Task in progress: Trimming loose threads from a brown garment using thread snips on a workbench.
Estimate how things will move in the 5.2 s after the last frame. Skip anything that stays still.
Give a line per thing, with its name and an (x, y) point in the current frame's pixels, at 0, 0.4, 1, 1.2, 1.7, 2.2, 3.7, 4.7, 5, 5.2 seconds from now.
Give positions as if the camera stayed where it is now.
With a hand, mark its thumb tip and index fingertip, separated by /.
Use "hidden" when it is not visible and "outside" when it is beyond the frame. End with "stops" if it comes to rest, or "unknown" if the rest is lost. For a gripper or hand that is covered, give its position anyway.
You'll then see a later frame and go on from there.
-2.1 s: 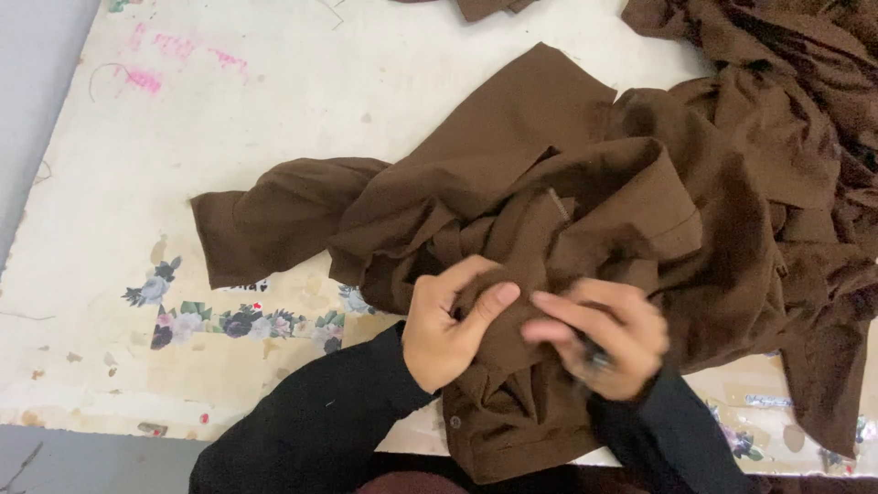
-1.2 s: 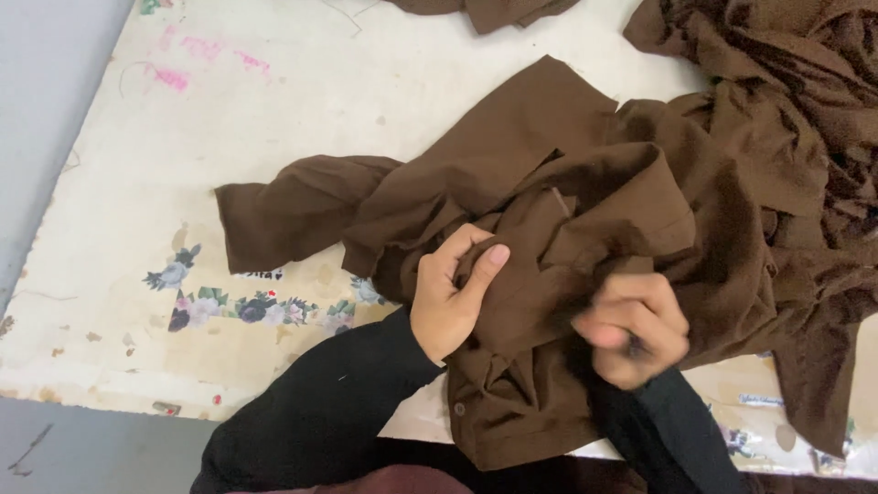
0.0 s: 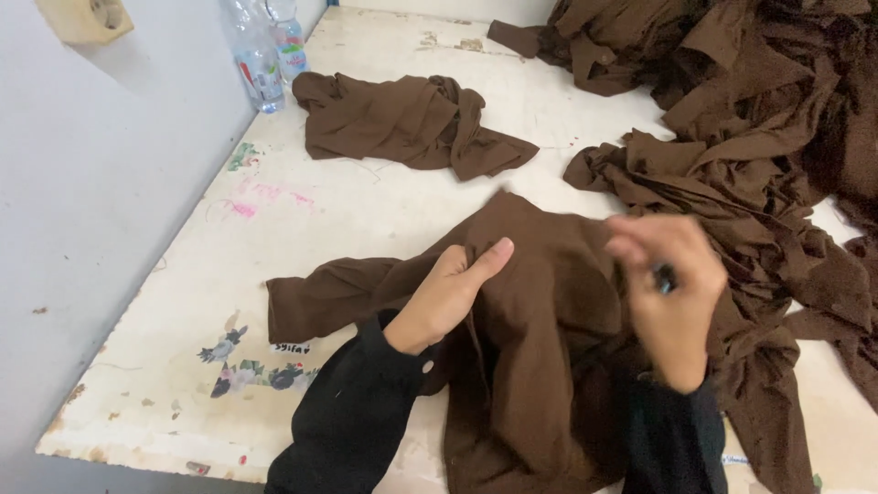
brown button-up shirt: (528, 322) (529, 328) (537, 319) (536, 319) (540, 321) (547, 320) (522, 308) (519, 303) (525, 299) (530, 296)
black and teal thread snips: (664, 277) (616, 310) (619, 292) (614, 291) (603, 288) (602, 290) (614, 311) (624, 268) (650, 280) (598, 329)
left hand: (509, 243)/(463, 270) (547, 269)/(490, 329) (538, 297)/(562, 273) (536, 298)/(560, 277) (526, 304)/(546, 276) (539, 310)/(571, 279) (462, 235)/(509, 239) (504, 213)/(484, 199) (506, 243)/(474, 285) (529, 262)/(475, 296)
right hand: (614, 239)/(615, 224) (576, 276)/(567, 286) (592, 293)/(601, 273) (592, 296)/(600, 276) (589, 282)/(605, 265) (592, 282)/(598, 268) (577, 349)/(597, 278) (580, 248)/(582, 266) (610, 241)/(616, 221) (547, 282)/(548, 277)

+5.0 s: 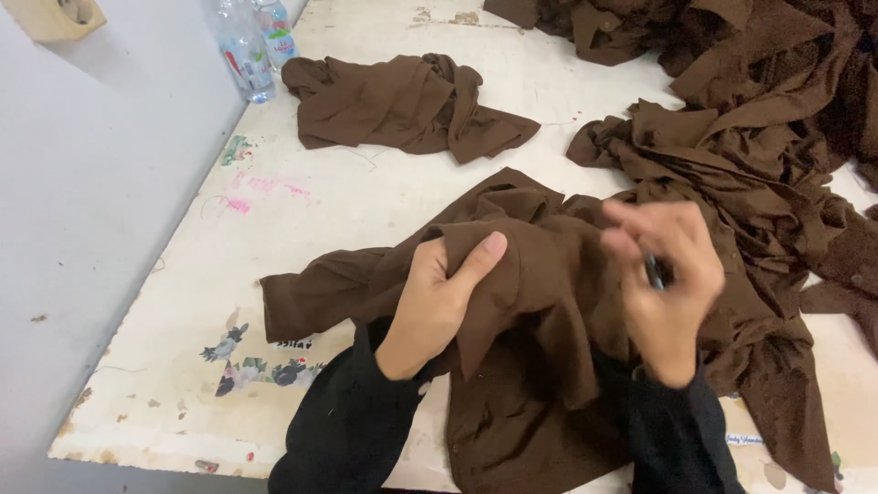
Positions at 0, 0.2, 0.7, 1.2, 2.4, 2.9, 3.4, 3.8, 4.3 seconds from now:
brown button-up shirt: (521, 295) (526, 292) (526, 294) (525, 294) (517, 299) (523, 298) (536, 273) (555, 288) (548, 294)
black and teal thread snips: (656, 270) (600, 324) (629, 279) (577, 291) (603, 323) (612, 316) (637, 276) (713, 240) (681, 323)
left hand: (499, 237)/(467, 282) (524, 257)/(467, 295) (522, 255)/(471, 293) (524, 254)/(514, 296) (526, 256)/(518, 304) (510, 245)/(485, 290) (546, 286)/(518, 282) (572, 324)/(527, 312) (532, 271)/(505, 280)
right hand: (612, 229)/(618, 208) (545, 275)/(546, 270) (602, 292)/(609, 255) (568, 289)/(571, 283) (536, 285)/(545, 271) (549, 283)/(556, 265) (581, 250)/(611, 217) (652, 217)/(674, 201) (617, 302)/(610, 297)

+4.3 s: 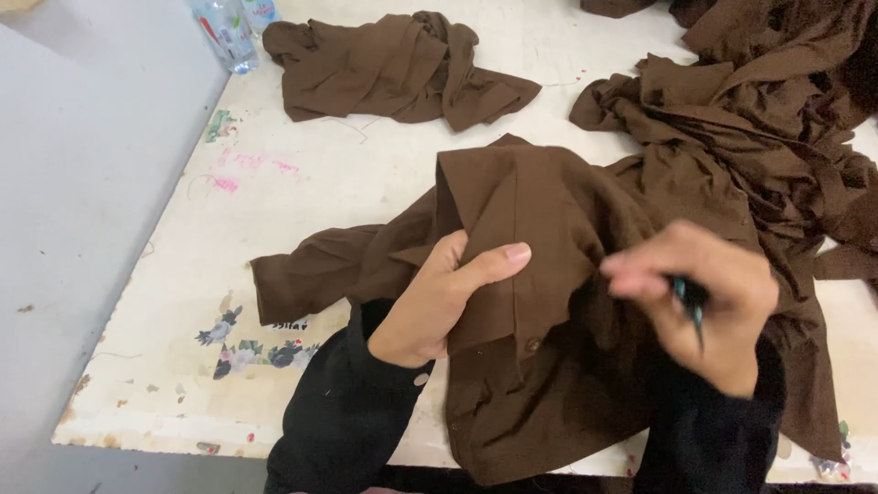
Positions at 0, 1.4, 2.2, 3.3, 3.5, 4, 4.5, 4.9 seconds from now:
brown button-up shirt: (542, 274) (531, 256) (532, 263) (530, 288) (531, 315) (519, 351) (518, 344) (521, 338)
black and teal thread snips: (689, 305) (574, 287) (554, 298) (640, 408) (607, 487) outside (585, 492) outside
left hand: (524, 250)/(496, 261) (509, 235)/(536, 233) (504, 231)/(529, 220) (560, 315)/(506, 310) (545, 378)/(538, 320) (532, 479)/(525, 443) (518, 475)/(506, 434) (523, 480)/(514, 430)
right hand: (618, 283)/(610, 277) (548, 292)/(555, 258) (534, 306)/(530, 284) (579, 400)/(619, 359) (569, 415)/(564, 408) (579, 487)/(567, 477) outside/(599, 460) outside/(586, 475)

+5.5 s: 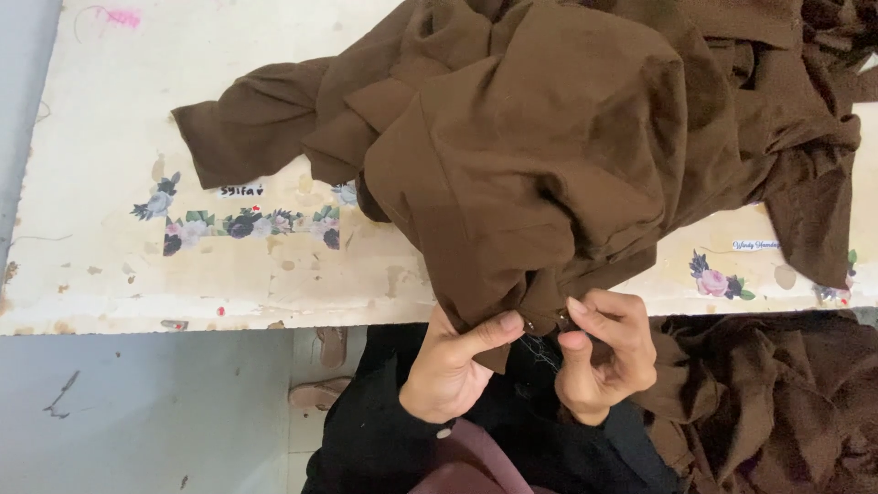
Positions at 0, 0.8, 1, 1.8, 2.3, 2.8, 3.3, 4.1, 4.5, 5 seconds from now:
brown button-up shirt: (514, 158) (511, 157) (512, 153) (521, 111) (515, 129) (505, 98) (478, 79) (473, 72) stops
black and teal thread snips: (569, 322) (572, 324) (597, 347) (773, 164) (697, 92) (605, 110) (524, 163) (556, 162) (574, 134) (544, 120)
left hand: (519, 319)/(510, 263) (520, 322)/(505, 257) (528, 346)/(496, 352) outside (466, 1)/outside (461, 77)/(488, 97) (465, 100)/(430, 145) (489, 110)/(501, 120) (477, 95)/(488, 99) (478, 104)/(488, 109)
right hand: (569, 332)/(575, 305) (574, 340)/(582, 320) (571, 307)/(561, 285) (741, 122)/(763, 148) (642, 85)/(626, 116) (551, 103)/(551, 128) (491, 152)/(493, 111) (529, 120)/(523, 134) (550, 139)/(573, 110) (532, 128)/(537, 117)

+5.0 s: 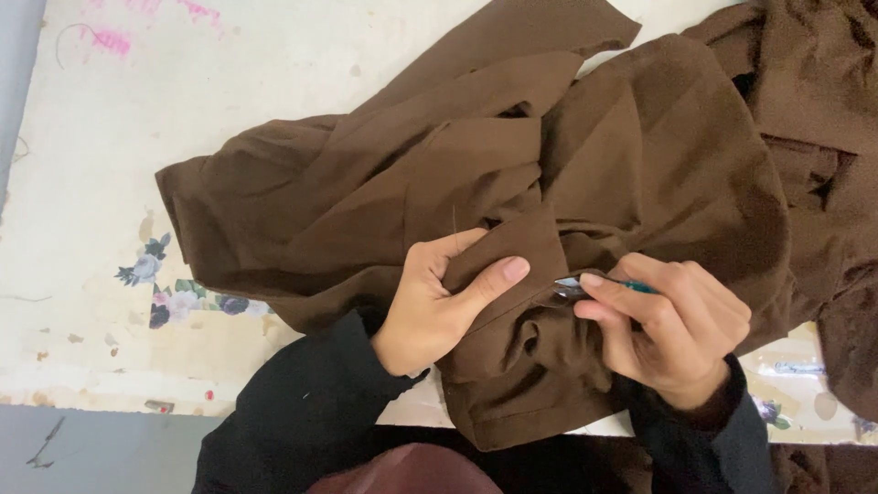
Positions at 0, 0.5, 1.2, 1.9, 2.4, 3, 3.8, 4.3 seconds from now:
brown button-up shirt: (519, 209) (515, 210) (516, 212) (518, 219) (514, 239) (508, 237) (514, 239) (507, 236)
black and teal thread snips: (601, 288) (585, 295) (575, 299) (573, 354) (780, 442) (709, 425) (564, 359) (561, 309)
left hand: (523, 263)/(532, 258) (522, 259)/(528, 259) (524, 264)/(526, 274) (504, 247)/(531, 242) (486, 250)/(519, 240) (504, 269)/(536, 244) (537, 301)/(525, 294) (513, 288)/(510, 289)
right hand: (585, 298)/(591, 279) (564, 307)/(576, 289) (559, 317)/(566, 291) (525, 315)/(542, 287) (784, 443)/(691, 388) (637, 390)/(613, 391) (518, 302)/(522, 268) (529, 309)/(547, 281)

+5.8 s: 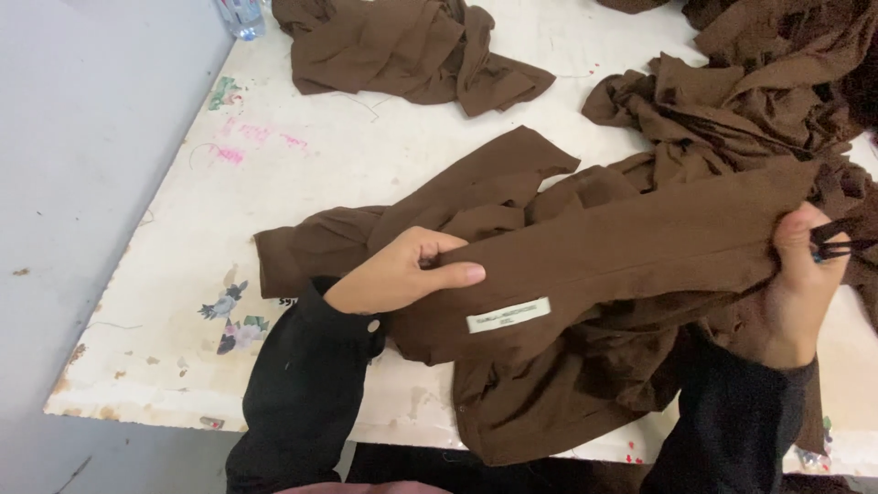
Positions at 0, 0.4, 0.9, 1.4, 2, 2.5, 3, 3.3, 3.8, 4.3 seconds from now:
brown button-up shirt: (556, 288) (526, 282) (520, 269) (520, 262) (519, 261) (516, 263) (522, 273) (526, 274) (529, 275) (521, 273)
black and teal thread snips: (837, 243) (656, 296) (634, 274) (647, 266) (604, 283) (579, 297) (597, 274) (624, 264) (625, 248) (578, 286)
left hand: (485, 270)/(446, 288) (501, 228)/(477, 260) (545, 288)/(556, 261) (525, 264)/(537, 253) (534, 261)/(535, 244) (512, 225)/(493, 227) (522, 241)/(514, 239) (539, 259)/(543, 262) (553, 251)/(538, 263) (540, 252)/(544, 261)
right hand: (794, 210)/(788, 238) (595, 277)/(580, 254) (555, 268)/(562, 270) (579, 305)/(574, 237) (544, 259)/(542, 258) (532, 266)/(528, 257) (538, 299)/(543, 302) (565, 253)/(566, 274) (589, 255)/(583, 204) (552, 292)/(553, 287)

